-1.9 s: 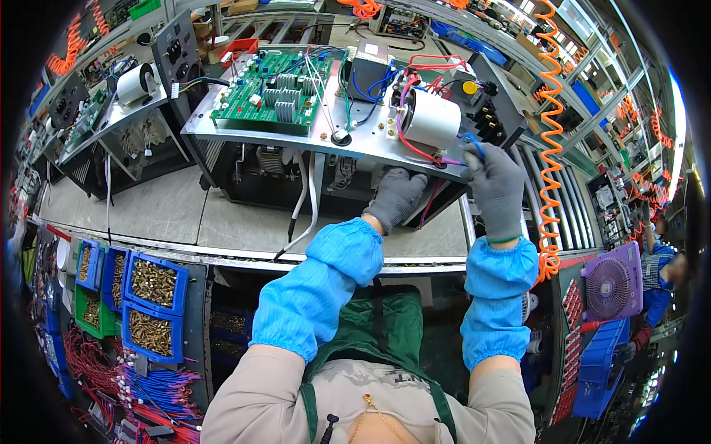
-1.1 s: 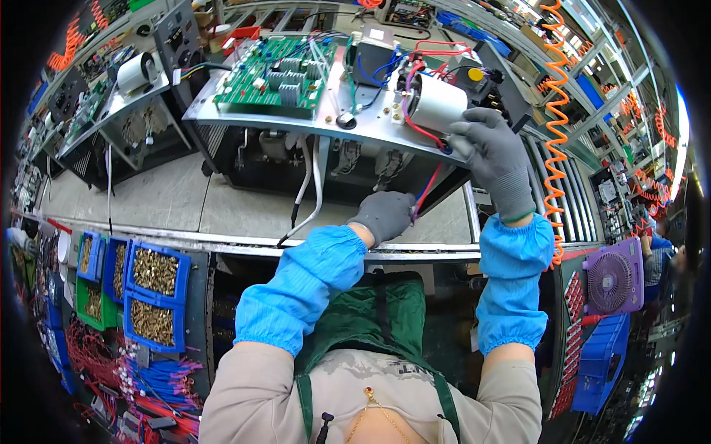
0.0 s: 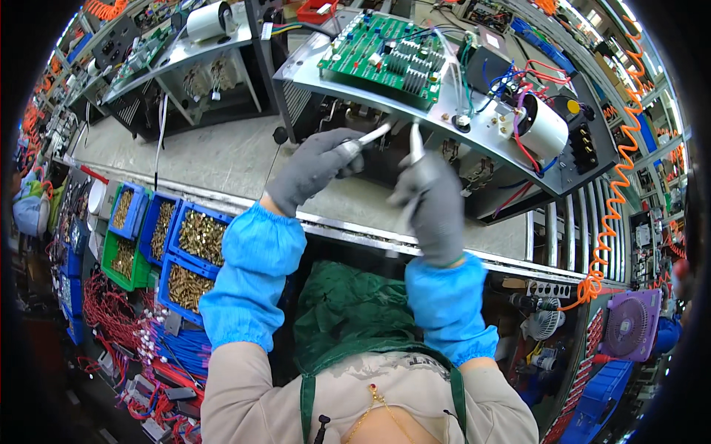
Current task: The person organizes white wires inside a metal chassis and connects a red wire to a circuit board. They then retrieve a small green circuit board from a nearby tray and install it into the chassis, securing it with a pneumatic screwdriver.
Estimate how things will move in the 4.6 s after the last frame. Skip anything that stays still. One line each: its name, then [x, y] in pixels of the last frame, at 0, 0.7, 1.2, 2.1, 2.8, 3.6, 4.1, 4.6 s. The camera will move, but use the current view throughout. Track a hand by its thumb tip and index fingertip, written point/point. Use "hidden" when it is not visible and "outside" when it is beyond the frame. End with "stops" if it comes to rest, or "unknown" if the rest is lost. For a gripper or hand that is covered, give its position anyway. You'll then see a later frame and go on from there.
long white cable with black tip: [416, 155] [363, 203] [349, 180] [337, 120] [392, 152] [454, 195] [433, 191] hidden
short white cable with black tip: [369, 138] [389, 166] [389, 166] [389, 166] [389, 166] [389, 166] [378, 155] [410, 166]
left hand: [355, 146]/[366, 144] [351, 188]/[366, 181] [362, 218]/[370, 208] [366, 158]/[367, 151] [425, 167]/[388, 129] [426, 174]/[415, 148] [379, 174]/[361, 147] [411, 212]/[431, 194]
right hand: [417, 161]/[404, 165] [402, 235]/[380, 247] [398, 226]/[399, 217] [417, 194]/[424, 191] [425, 191]/[432, 193] [491, 202]/[485, 204] [467, 206]/[470, 202] [417, 227]/[425, 219]

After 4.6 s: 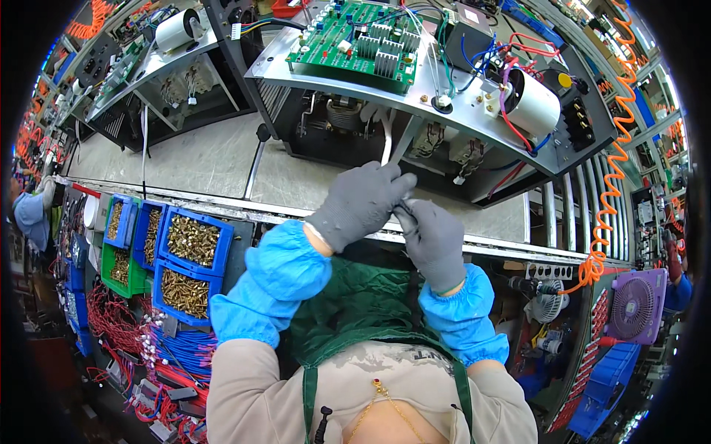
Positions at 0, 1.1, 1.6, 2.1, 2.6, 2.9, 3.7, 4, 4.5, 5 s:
short white cable with black tip: [388, 153] [363, 135] hidden hidden hidden hidden hidden hidden hidden hidden
left hand: [392, 201]/[412, 180] [400, 156]/[357, 118] [410, 149]/[387, 108] [405, 150]/[380, 109] [409, 155]/[388, 114] [408, 154]/[393, 114] [239, 251]/[225, 232] [132, 303]/[128, 305] [128, 316]/[126, 320] [137, 247]/[128, 235]
right hand: [398, 216]/[407, 207] [409, 171]/[417, 172] [449, 213]/[452, 208] [411, 181]/[418, 175] [434, 160]/[435, 152] [415, 170]/[417, 166] [519, 179]/[531, 172] [519, 172]/[528, 165] [515, 169]/[524, 162] [496, 231]/[498, 217]

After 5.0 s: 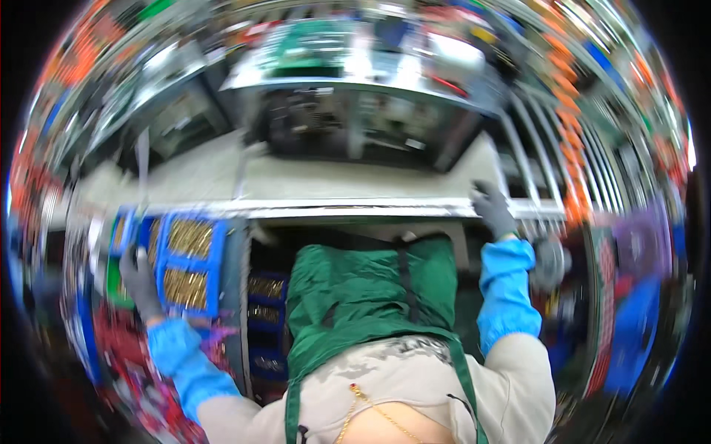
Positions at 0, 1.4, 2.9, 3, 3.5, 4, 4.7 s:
twisted red wire with white connectors: hidden [116, 310] [294, 158] [293, 159] [336, 168] [404, 160] hidden
left hand: [141, 250]/[133, 242] [135, 299]/[131, 298] [201, 189]/[200, 175] [191, 190]/[188, 175] [327, 144]/[333, 134] [393, 95]/[402, 100] [397, 117]/[395, 107]
right hand: [475, 194]/[475, 182] [473, 238]/[469, 232] [381, 159]/[391, 143] [378, 159]/[388, 143] [396, 95]/[391, 83] [394, 52]/[400, 38] [386, 74]/[394, 69]

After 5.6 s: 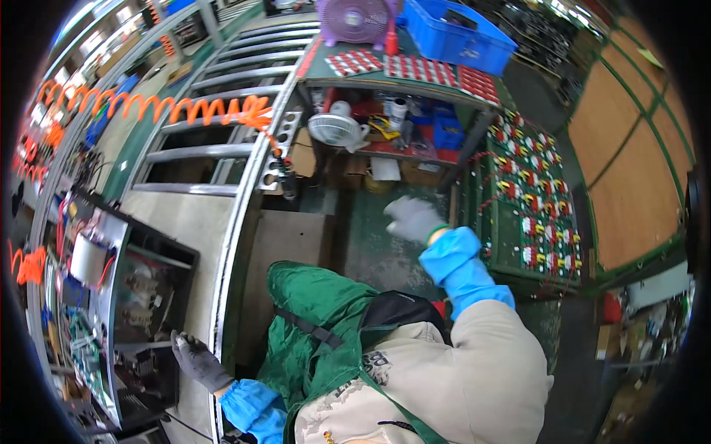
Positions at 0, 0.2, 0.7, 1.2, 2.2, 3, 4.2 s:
small green circuit board with red capacitors: hidden [537, 257] [537, 257] [531, 249] [508, 246] [503, 251] [491, 248]
small green circuit board with red capacitors: [529, 229] [529, 229] [529, 229] [529, 229] [514, 225] [514, 233] [512, 235]
left hand: [177, 338]/[171, 328] [198, 319]/[193, 309] [202, 322]/[198, 313] [201, 319]/[201, 309] [207, 316]/[206, 305] [211, 326]/[210, 316] [214, 332]/[213, 322]
right hand: [395, 225]/[394, 211] [480, 217]/[486, 208] [490, 190]/[491, 188] [522, 258]/[534, 253] [493, 269]/[513, 241] [497, 275]/[510, 248] [477, 269]/[502, 243]

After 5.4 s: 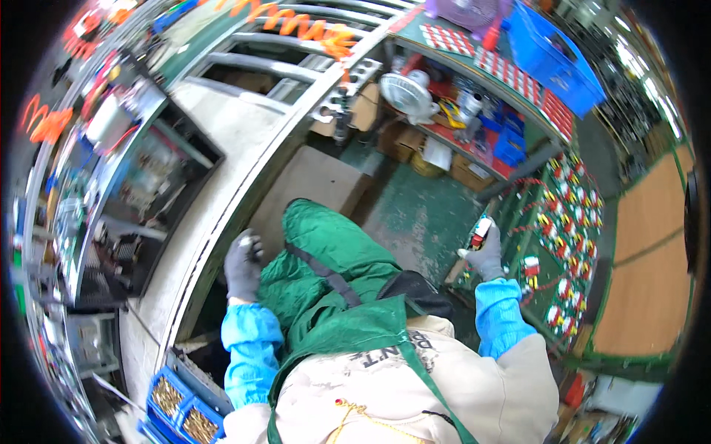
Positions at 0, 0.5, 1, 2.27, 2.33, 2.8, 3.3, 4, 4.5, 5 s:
small green circuit board with red capacitors: [480, 234] [279, 272] [217, 267] [207, 285] [204, 282] [193, 258] [176, 229] [167, 197] [172, 191] [176, 196]
left hand: [245, 239]/[249, 230] [245, 255]/[276, 236] [223, 285]/[214, 256] [215, 297]/[203, 282] [214, 294]/[201, 279] [202, 269]/[188, 255] [183, 240]/[173, 225] [167, 214]/[156, 200] [160, 206]/[155, 198] [168, 208]/[162, 201]
right hand: [460, 251]/[486, 220] [317, 268]/[254, 266] [215, 211]/[209, 194] [132, 191]/[130, 186] [130, 192]/[131, 186] [102, 194]/[103, 180] [134, 174]/[120, 180] [165, 157]/[172, 165] [175, 142]/[179, 153] [171, 150]/[184, 165]

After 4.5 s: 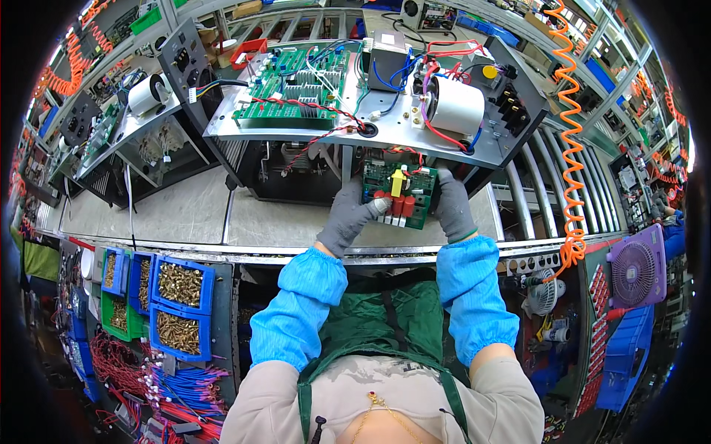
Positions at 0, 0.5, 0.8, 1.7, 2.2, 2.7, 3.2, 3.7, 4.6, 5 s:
small green circuit board with red capacitors: [398, 194] [394, 199] [394, 198] [391, 184] [401, 182] [408, 191] [402, 194] [407, 189] [401, 177] [399, 176]
left hand: [390, 203]/[379, 177] [387, 207]/[377, 183] [386, 207]/[374, 183] [390, 199]/[372, 177] [399, 197]/[381, 174] [374, 181]/[372, 183] [358, 166]/[372, 167] [365, 172]/[369, 165] [373, 211]/[365, 198] [394, 193]/[373, 182]
right hand: [438, 166]/[426, 172] [431, 168]/[418, 183] [436, 164]/[420, 167] [374, 119]/[371, 116] [421, 202]/[430, 174] [427, 197]/[423, 188] [423, 197]/[419, 186] [426, 195]/[427, 180] [426, 189]/[430, 174] [421, 190]/[430, 185]

